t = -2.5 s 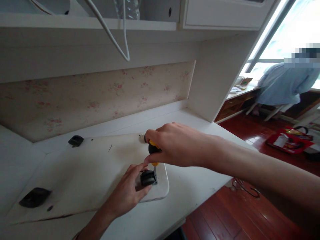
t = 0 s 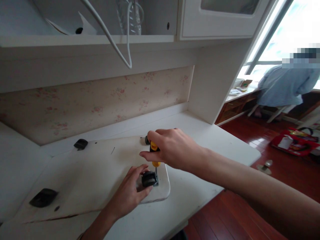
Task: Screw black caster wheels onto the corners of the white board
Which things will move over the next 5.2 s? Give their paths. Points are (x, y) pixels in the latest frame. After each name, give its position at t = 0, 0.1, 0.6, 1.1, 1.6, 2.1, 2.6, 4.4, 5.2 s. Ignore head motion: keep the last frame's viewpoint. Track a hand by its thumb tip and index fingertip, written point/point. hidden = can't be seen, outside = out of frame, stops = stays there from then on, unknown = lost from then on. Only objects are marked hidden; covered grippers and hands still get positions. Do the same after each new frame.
yellow and black screwdriver: (155, 155) (155, 156) (154, 154) (156, 153) (154, 152) (154, 154) (156, 152) (160, 175) (153, 163)
white board with black casters: (98, 175) (98, 175) (98, 175) (98, 175) (98, 175) (98, 175) (98, 175) (165, 131) (169, 130)
left hand: (147, 186)/(147, 167) (147, 185)/(146, 167) (147, 186)/(147, 167) (146, 185)/(145, 166) (147, 186)/(147, 168) (147, 185)/(145, 166) (105, 213)/(101, 200) (138, 150)/(143, 154) (105, 184)/(96, 199)
right hand: (141, 155)/(151, 145) (142, 154)/(148, 145) (138, 156)/(151, 145) (159, 154)/(146, 145) (142, 160)/(154, 145) (139, 155)/(157, 145) (151, 143)/(164, 139) (160, 182)/(163, 177) (129, 173)/(138, 179)

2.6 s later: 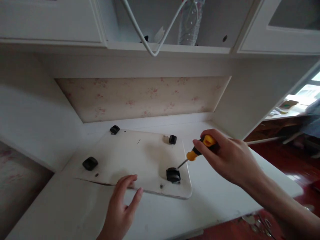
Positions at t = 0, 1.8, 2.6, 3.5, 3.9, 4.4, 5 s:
yellow and black screwdriver: (196, 151) (180, 175) (174, 164) stops
white board with black casters: (138, 160) (190, 135) (194, 135) stops
left hand: (137, 190)/(134, 179) (163, 146)/(164, 151) (132, 167)/(123, 178) (135, 171)/(128, 180) (129, 179)/(124, 180) stops
right hand: (196, 142)/(204, 142) (181, 182)/(182, 179) (152, 164)/(159, 173) (137, 171)/(141, 180) (139, 174)/(143, 181) stops

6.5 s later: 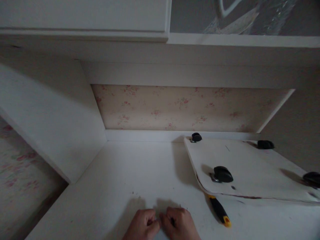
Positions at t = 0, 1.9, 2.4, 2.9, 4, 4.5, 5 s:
yellow and black screwdriver: (217, 208) (217, 208) outside hidden outside (204, 227) (199, 220)
white board with black casters: (249, 168) (254, 170) (248, 175) (235, 195) (208, 200) stops
left hand: (158, 224)/(151, 227) (207, 176)/(207, 185) (198, 183)/(197, 190) (181, 211)/(179, 220) (165, 213)/(162, 222) stops

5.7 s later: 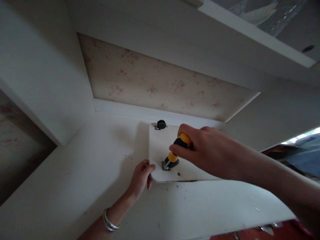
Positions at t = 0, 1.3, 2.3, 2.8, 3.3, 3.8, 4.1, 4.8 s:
right hand: (172, 145)/(183, 143) (174, 143)/(183, 136) (177, 143)/(187, 140) (179, 149)/(171, 143) (177, 149)/(169, 141) (172, 143)/(174, 138) (174, 145)/(174, 140) (182, 143)/(179, 138)

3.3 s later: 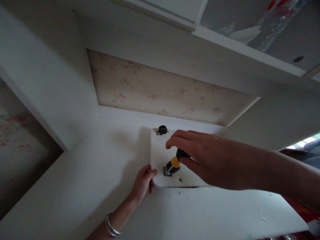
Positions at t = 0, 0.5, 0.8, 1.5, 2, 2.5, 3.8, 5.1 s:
yellow and black screwdriver: (178, 159) (175, 155) (177, 155) (180, 158) (182, 154) (184, 155) (188, 150) (175, 148)
small dark screw: hidden hidden hidden hidden hidden (179, 165) (126, 142) (121, 140)
left hand: (157, 170)/(155, 175) (157, 170)/(155, 175) (157, 170)/(155, 175) (157, 170)/(155, 175) (162, 177)/(160, 175) (166, 176)/(167, 177) (124, 147)/(127, 148) (158, 175)/(156, 179)
right hand: (177, 155)/(169, 147) (172, 149)/(174, 144) (174, 151)/(174, 146) (181, 149)/(179, 144) (184, 150)/(180, 144) (184, 148)/(182, 147) (191, 147)/(187, 147) (175, 145)/(175, 145)

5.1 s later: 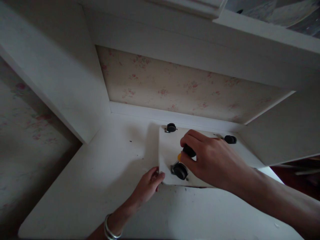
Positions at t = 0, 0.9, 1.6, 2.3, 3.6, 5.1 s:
yellow and black screwdriver: (184, 153) (184, 153) (186, 151) (187, 150) (186, 147) (183, 150)
left hand: (165, 173)/(164, 176) (162, 165)/(159, 157) (187, 162)/(186, 153) (188, 159)/(193, 156) (188, 160)/(189, 156) (189, 163)/(188, 154)
right hand: (184, 150)/(184, 149) (181, 149)/(183, 146) (182, 142)/(194, 141) (193, 147)/(191, 145) (186, 149)/(188, 142) (184, 147)/(182, 145)

